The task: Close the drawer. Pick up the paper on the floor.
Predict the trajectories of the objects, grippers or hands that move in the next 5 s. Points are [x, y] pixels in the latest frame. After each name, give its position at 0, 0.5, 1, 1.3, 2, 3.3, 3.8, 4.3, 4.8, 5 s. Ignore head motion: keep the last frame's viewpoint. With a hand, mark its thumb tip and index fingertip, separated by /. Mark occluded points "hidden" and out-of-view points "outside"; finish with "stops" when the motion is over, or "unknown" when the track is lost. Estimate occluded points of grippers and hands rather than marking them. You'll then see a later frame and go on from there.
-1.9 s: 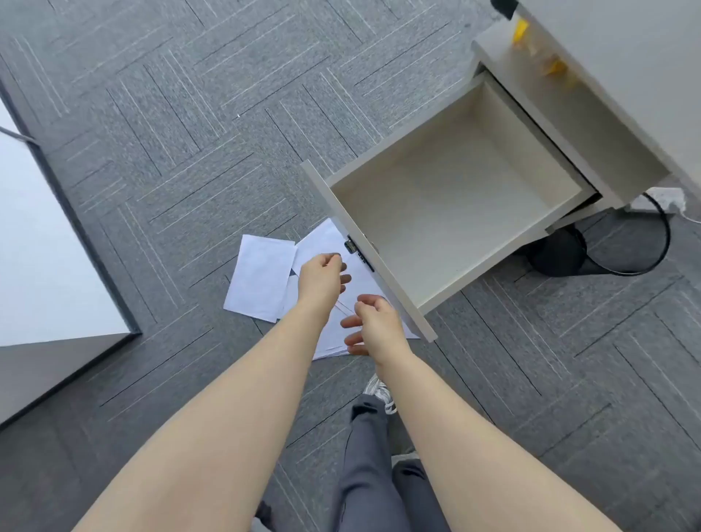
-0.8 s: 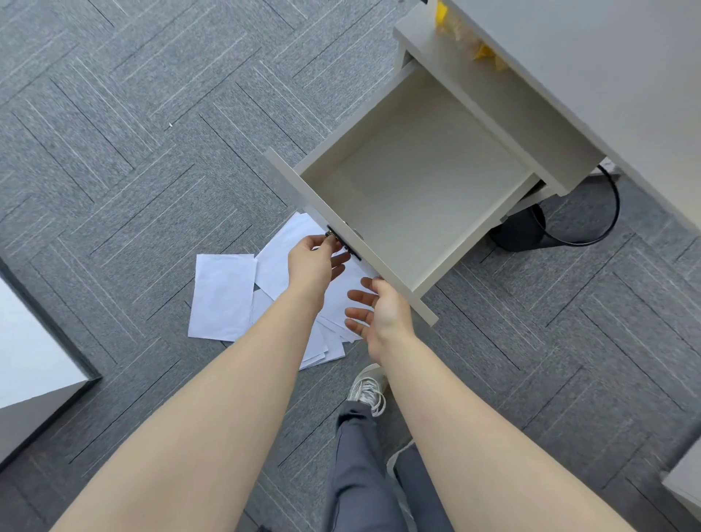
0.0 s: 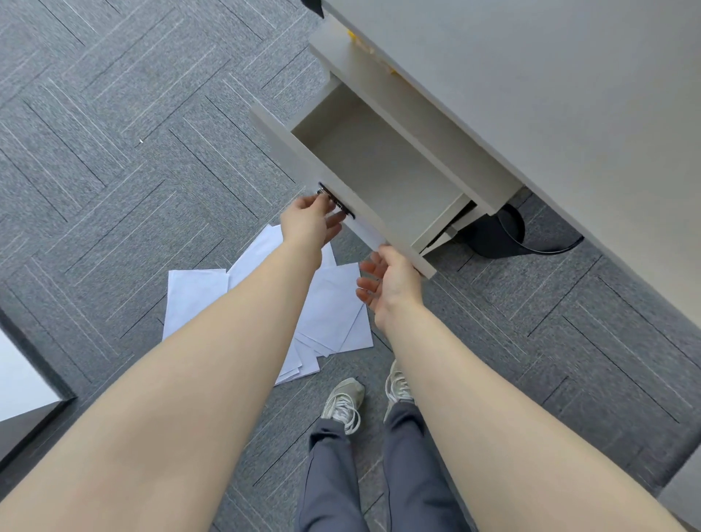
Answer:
grey cabinet drawer with lock: [367, 181] [377, 161] [388, 151] [392, 148] [395, 145] [395, 146] [394, 146] [394, 146] hidden hidden
left hand: [325, 197]/[326, 199] [361, 163]/[361, 164] [377, 146]/[377, 148] [380, 145]/[380, 146] [378, 149]/[374, 139] [377, 139]/[371, 156] [317, 197]/[324, 202] [203, 333]/[221, 334] [229, 378]/[234, 379] [246, 367]/[251, 367]
right hand: [376, 247]/[369, 256] [414, 212]/[402, 220] [430, 196]/[419, 202] [434, 191]/[423, 199] [435, 191]/[423, 199] [430, 186]/[412, 192] [377, 199]/[371, 202] [231, 300]/[227, 303] [250, 352]/[247, 344] [273, 339]/[270, 334]

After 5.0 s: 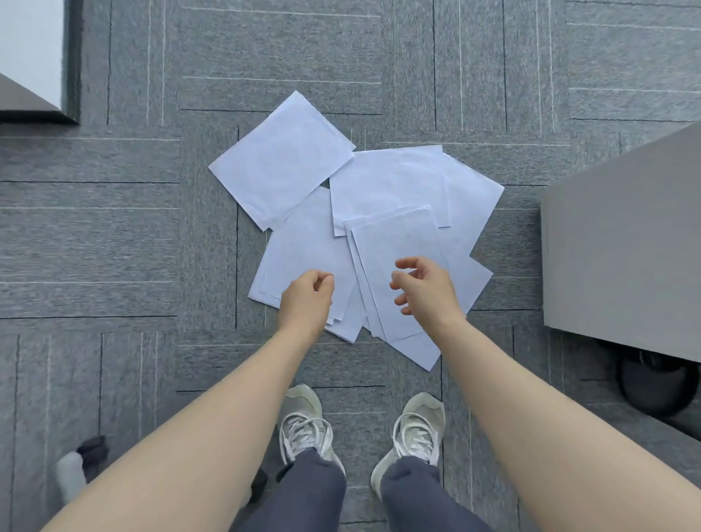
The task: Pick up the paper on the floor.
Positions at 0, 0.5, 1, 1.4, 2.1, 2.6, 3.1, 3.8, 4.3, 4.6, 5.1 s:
stack of white paper: [399, 274] [399, 274] [408, 279] [399, 276] [376, 256] [370, 259] [375, 243] [365, 251] [337, 245] [360, 228] [393, 233]
white paper sheets: [301, 255] [301, 255] [301, 255] [301, 255] [304, 267] [299, 273] [275, 284] [292, 240] [319, 240] hidden hidden
white paper sheets: [348, 327] [348, 327] [348, 327] [348, 327] [348, 327] [348, 327] [348, 327] [348, 327] [348, 327] [348, 327] [330, 297]
left hand: [330, 276]/[337, 282] [351, 261]/[347, 259] [362, 249]/[357, 248] [362, 252]/[363, 247] [297, 258]/[260, 253] [292, 267]/[288, 264] [243, 286]/[243, 278] [260, 265]/[259, 258] [298, 271]/[295, 255] [296, 256]/[299, 256] [318, 279]/[293, 265]
right hand: [398, 276]/[395, 265] [420, 268]/[425, 256] [435, 257]/[449, 249] [423, 254]/[431, 259] [402, 241]/[396, 238] [393, 246]/[386, 244] [398, 244]/[391, 237] [371, 241]/[363, 236] [366, 227]/[356, 233] [379, 245]/[374, 243] [413, 253]/[410, 248]

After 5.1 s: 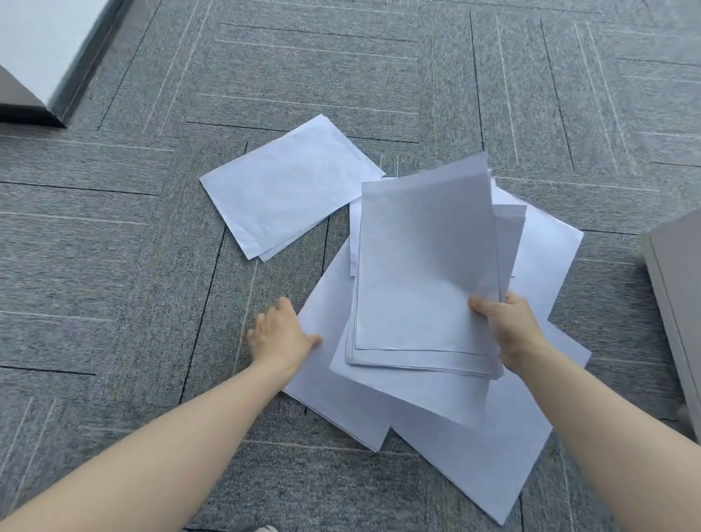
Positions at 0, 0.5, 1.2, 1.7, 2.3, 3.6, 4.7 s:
stack of white paper: [425, 291] [426, 292] [391, 283] [339, 287] [283, 289] [276, 316] [310, 322]
white paper sheets: [334, 367] [306, 321] [318, 269] [328, 277] hidden hidden hidden
white paper sheets: [446, 207] [446, 207] [446, 207] [446, 207] [446, 207] [407, 220] [288, 311]
left hand: [320, 335]/[285, 311] [263, 322]/[265, 315] [262, 292]/[263, 285] [296, 305]/[297, 292] [246, 304]/[237, 287] [235, 328]/[229, 313] [265, 307]/[279, 321]
right hand: [469, 302]/[465, 293] [467, 304]/[464, 295] [412, 292]/[407, 287] [397, 293]/[388, 290] [435, 282]/[420, 249] [428, 267]/[406, 241] [382, 330]/[342, 339]

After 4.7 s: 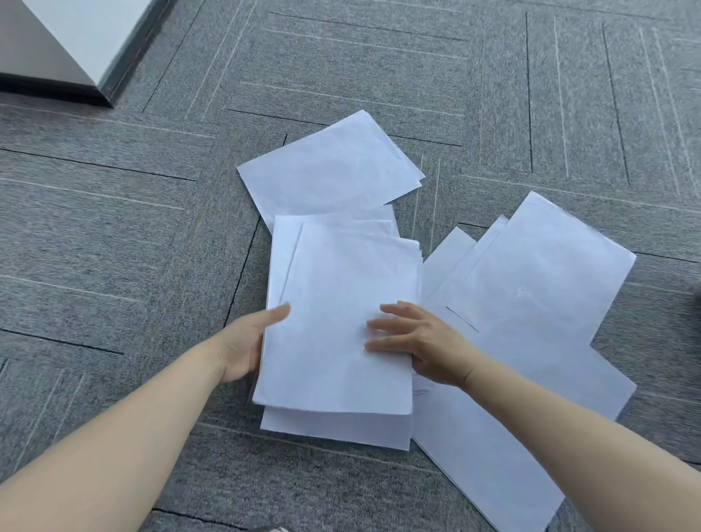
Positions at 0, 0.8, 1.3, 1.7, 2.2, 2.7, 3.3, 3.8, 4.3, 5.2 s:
stack of white paper: [340, 324] [321, 307] [338, 305] [332, 287] [347, 299] [373, 320] [343, 302] [345, 305] [337, 301] [335, 302]
white paper sheets: [520, 422] [513, 420] [519, 373] [544, 328] [501, 324] [394, 314] hidden hidden hidden hidden
white paper sheets: [542, 280] [542, 280] [542, 280] [542, 280] [542, 280] [542, 280] [542, 280] [577, 299] [570, 327] [592, 317]
left hand: [297, 304]/[307, 319] [283, 322]/[285, 305] [302, 318]/[301, 300] [295, 303]/[293, 286] [318, 308]/[321, 295] [357, 304]/[348, 291] [302, 305]/[303, 292] [306, 305]/[303, 288] [301, 304]/[297, 287] [297, 305]/[294, 290]
right hand: [414, 339]/[370, 344] [507, 335]/[542, 302] [534, 278]/[533, 278] [547, 227]/[535, 231] [485, 215]/[481, 218] [399, 218]/[386, 207] [482, 317]/[490, 282] [499, 337]/[495, 288] [479, 363]/[472, 352] [515, 345]/[501, 314]

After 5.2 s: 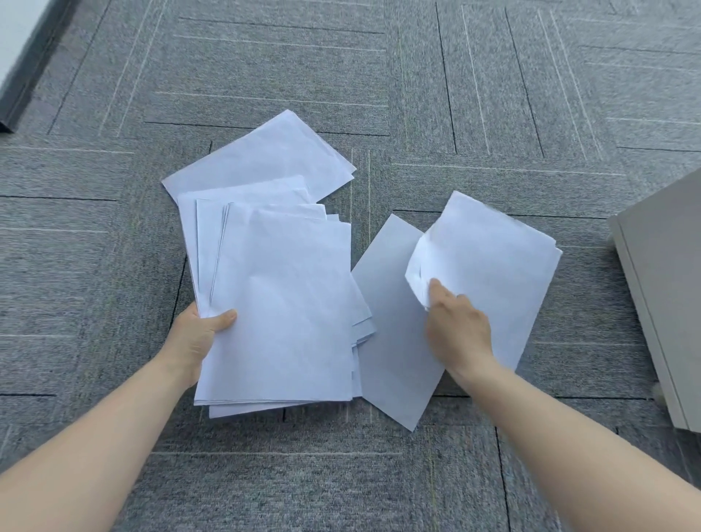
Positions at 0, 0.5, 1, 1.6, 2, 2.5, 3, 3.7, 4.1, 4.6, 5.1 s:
stack of white paper: [279, 305] [278, 304] [311, 298] [270, 311] [221, 309] [221, 300] [223, 302] [233, 309] [270, 315] [287, 313] [278, 307]
white paper sheets: [487, 280] [331, 257] [286, 280] hidden hidden hidden hidden hidden hidden hidden hidden
white paper sheets: [263, 159] [263, 159] [263, 159] [263, 159] [263, 159] [253, 161] [243, 162] [339, 120] [329, 188] [290, 305] hidden
left hand: [238, 314]/[235, 299] [253, 305]/[254, 295] [271, 318]/[272, 303] [220, 340]/[219, 323] [174, 348]/[172, 330] [173, 338]/[172, 322] [175, 341]/[175, 326] [185, 347]/[182, 330] [223, 338]/[224, 320] [237, 312]/[239, 309] [236, 328]/[233, 313]
right hand: [452, 318]/[438, 291] [345, 317]/[327, 277] [277, 368]/[271, 330] [325, 272]/[318, 254] [318, 219]/[316, 209] unknown

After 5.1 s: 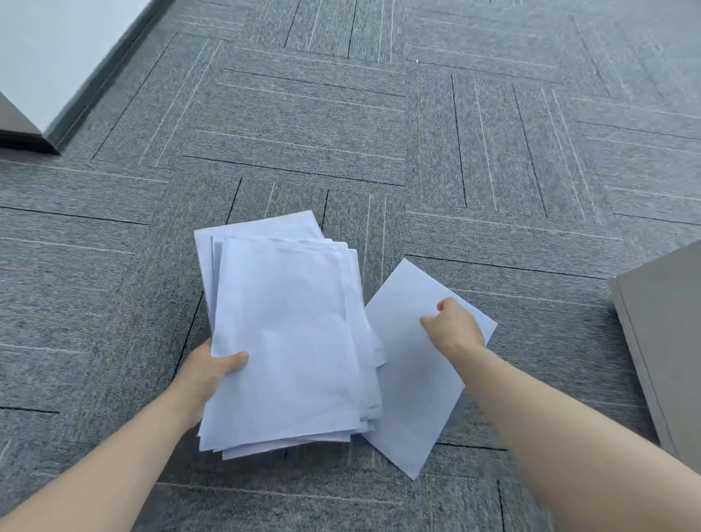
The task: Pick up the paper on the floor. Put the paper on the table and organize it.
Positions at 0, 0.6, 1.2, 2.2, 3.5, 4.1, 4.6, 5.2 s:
stack of white paper: [290, 340] [285, 334] [294, 336] [292, 349] [313, 320] [383, 212] hidden hidden
single white paper sheet: [416, 362] [432, 367] [442, 346] [336, 311] hidden hidden hidden hidden
left hand: [248, 358]/[246, 342] [254, 347]/[252, 332] [259, 350]/[259, 335] [243, 339]/[250, 343] [272, 337]/[270, 321] [291, 254]/[284, 232] unknown
right hand: [431, 318]/[440, 312] [447, 347]/[498, 354] [473, 315]/[473, 322] [372, 247]/[372, 254] [371, 266]/[373, 276] [490, 165]/[494, 137] unknown

